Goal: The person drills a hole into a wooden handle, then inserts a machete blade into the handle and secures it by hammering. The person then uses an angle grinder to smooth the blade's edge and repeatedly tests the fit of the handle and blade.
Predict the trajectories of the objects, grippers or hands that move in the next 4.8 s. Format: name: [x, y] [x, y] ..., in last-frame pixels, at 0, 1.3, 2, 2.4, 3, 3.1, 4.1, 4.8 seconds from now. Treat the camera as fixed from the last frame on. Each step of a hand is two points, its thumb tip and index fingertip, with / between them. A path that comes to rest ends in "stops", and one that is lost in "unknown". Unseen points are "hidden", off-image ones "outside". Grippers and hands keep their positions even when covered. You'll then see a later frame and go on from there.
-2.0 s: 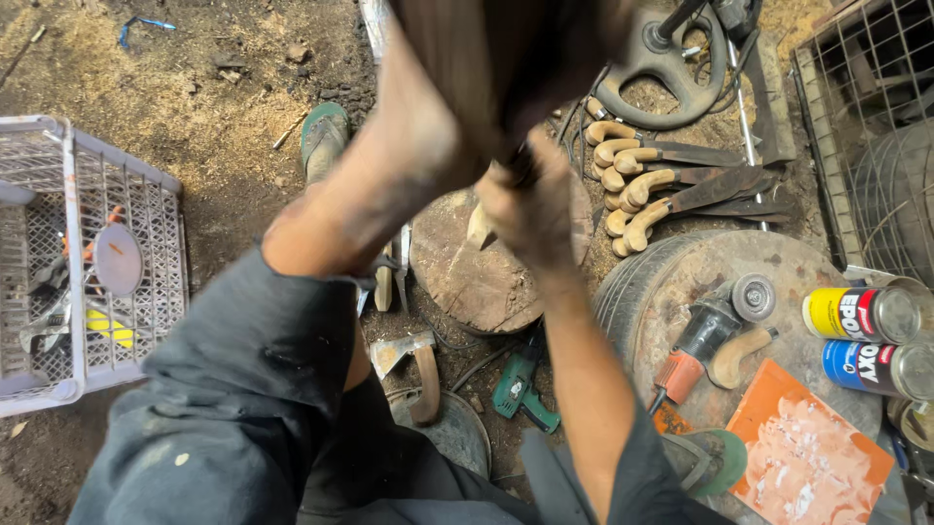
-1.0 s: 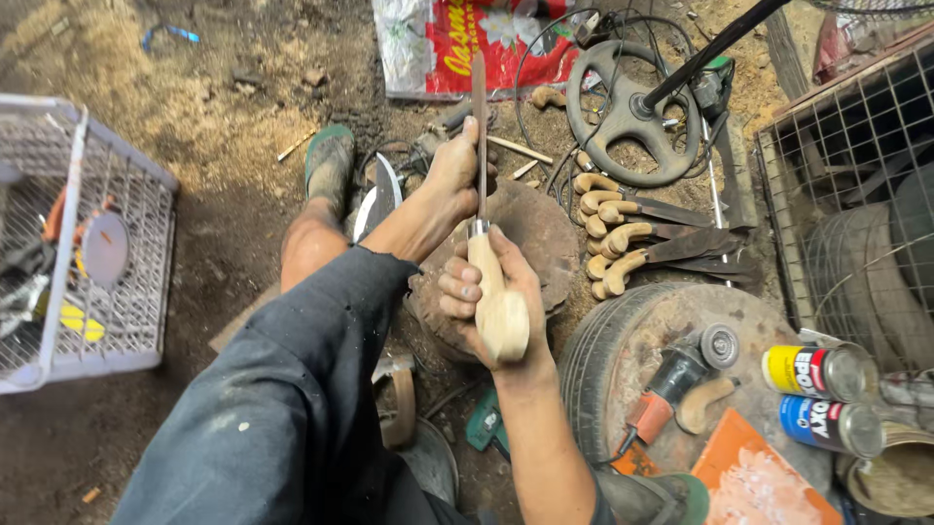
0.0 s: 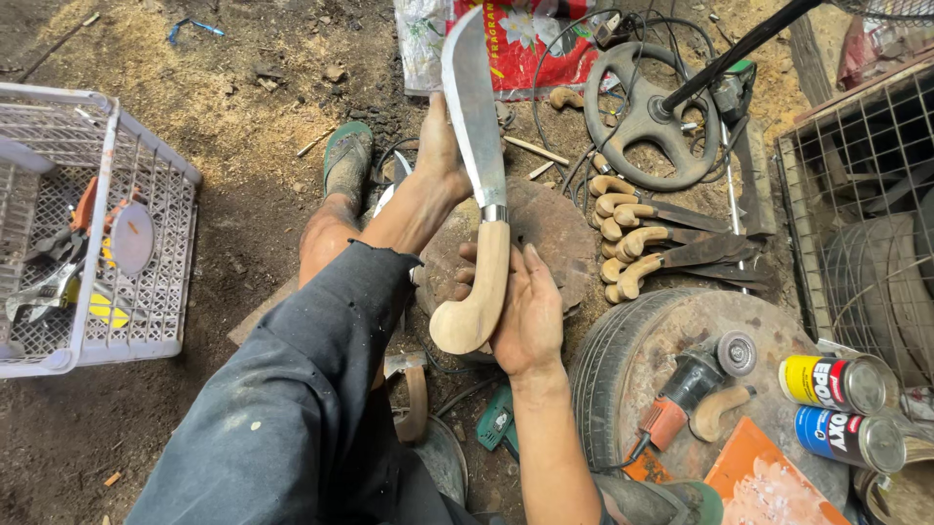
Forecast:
machete with pale wooden handle: [489, 190] [528, 238] [581, 165] [529, 195] [528, 192] [523, 201] [504, 210] [485, 226]
left hand: [448, 95]/[484, 106] [601, 127]/[582, 90] [582, 90]/[572, 6] [571, 146]/[564, 86] [514, 152]/[525, 169] [508, 159]/[518, 174] [491, 156]/[509, 181] [478, 174]/[488, 191]
right hand: [532, 249]/[483, 233] [455, 288]/[470, 299] [508, 202]/[512, 213] [472, 246]/[481, 258] [571, 213]/[507, 235] [570, 217]/[504, 236] [533, 245]/[493, 253] [469, 304]/[523, 283]

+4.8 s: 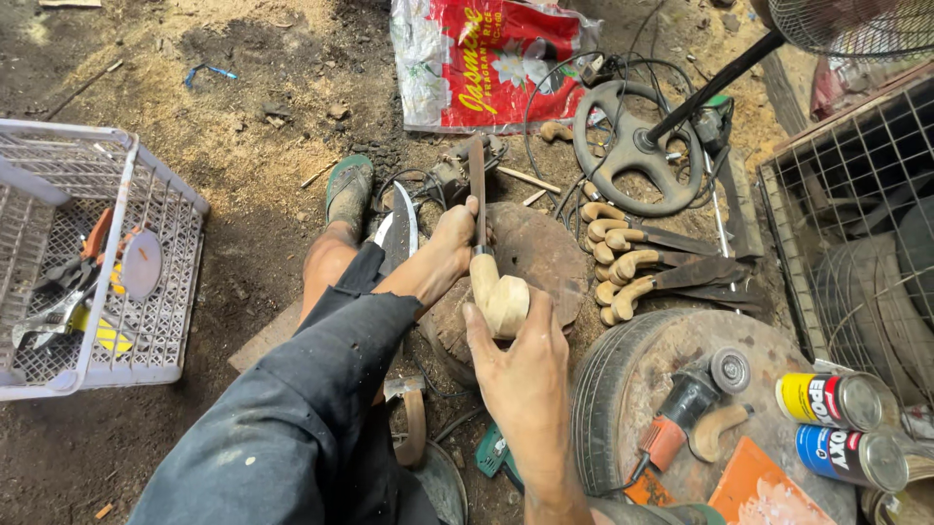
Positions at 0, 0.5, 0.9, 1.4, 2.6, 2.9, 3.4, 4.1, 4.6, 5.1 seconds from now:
machete with pale wooden handle: [482, 241] [488, 235] [514, 214] [545, 237] [519, 243] [528, 241] [697, 237] [714, 268] [673, 274] [673, 274]
left hand: [475, 195]/[483, 211] [451, 161]/[488, 195] [466, 133]/[550, 172] [526, 186]/[553, 193] [504, 197]/[514, 208] [518, 194]/[523, 205] [546, 213]/[541, 211] [551, 211]/[538, 219] [482, 199]/[475, 192] [382, 293]/[376, 278]
right hand: [467, 307]/[517, 288] [451, 338]/[492, 290] [493, 297]/[487, 278] [489, 303]/[498, 306] [504, 295]/[497, 272] [495, 307]/[498, 281] [625, 273]/[642, 269] [638, 282]/[652, 286] [575, 345]/[574, 344] [561, 343]/[558, 341]

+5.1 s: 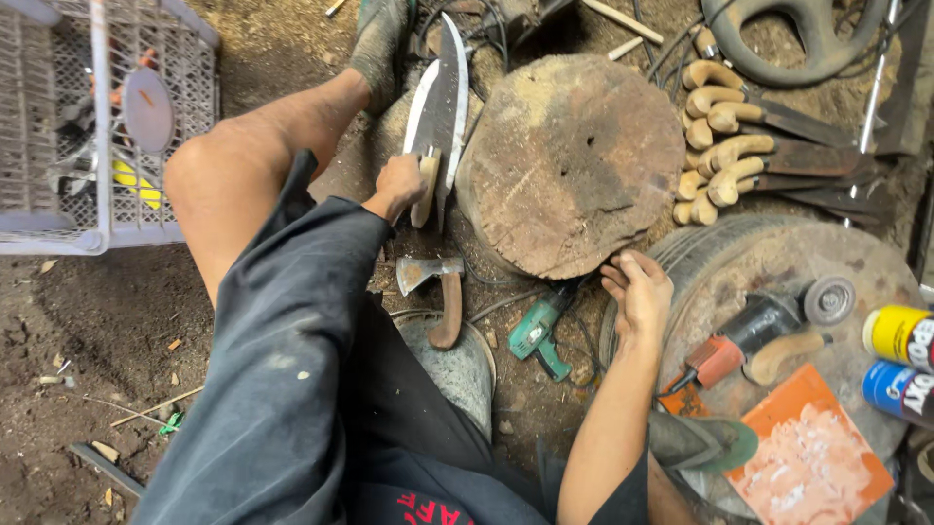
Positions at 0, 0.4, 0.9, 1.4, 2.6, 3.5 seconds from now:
wooden handle with metal ferrule: [425, 187] [436, 178] [521, 84] [558, 61] [524, 64] [508, 18]
green electric drill: [536, 328] [536, 328] [536, 339] [616, 326] [579, 212] [596, 201]
left hand: [427, 177]/[422, 158] [441, 178]/[427, 152] [506, 66]/[521, 43] [576, 47]/[575, 12] [516, 7]/[531, 9] outside
right hand: [628, 257]/[625, 252] [584, 322]/[590, 309] [534, 360]/[551, 338] [586, 335]/[600, 328] [546, 247]/[551, 253] [555, 235]/[568, 219]

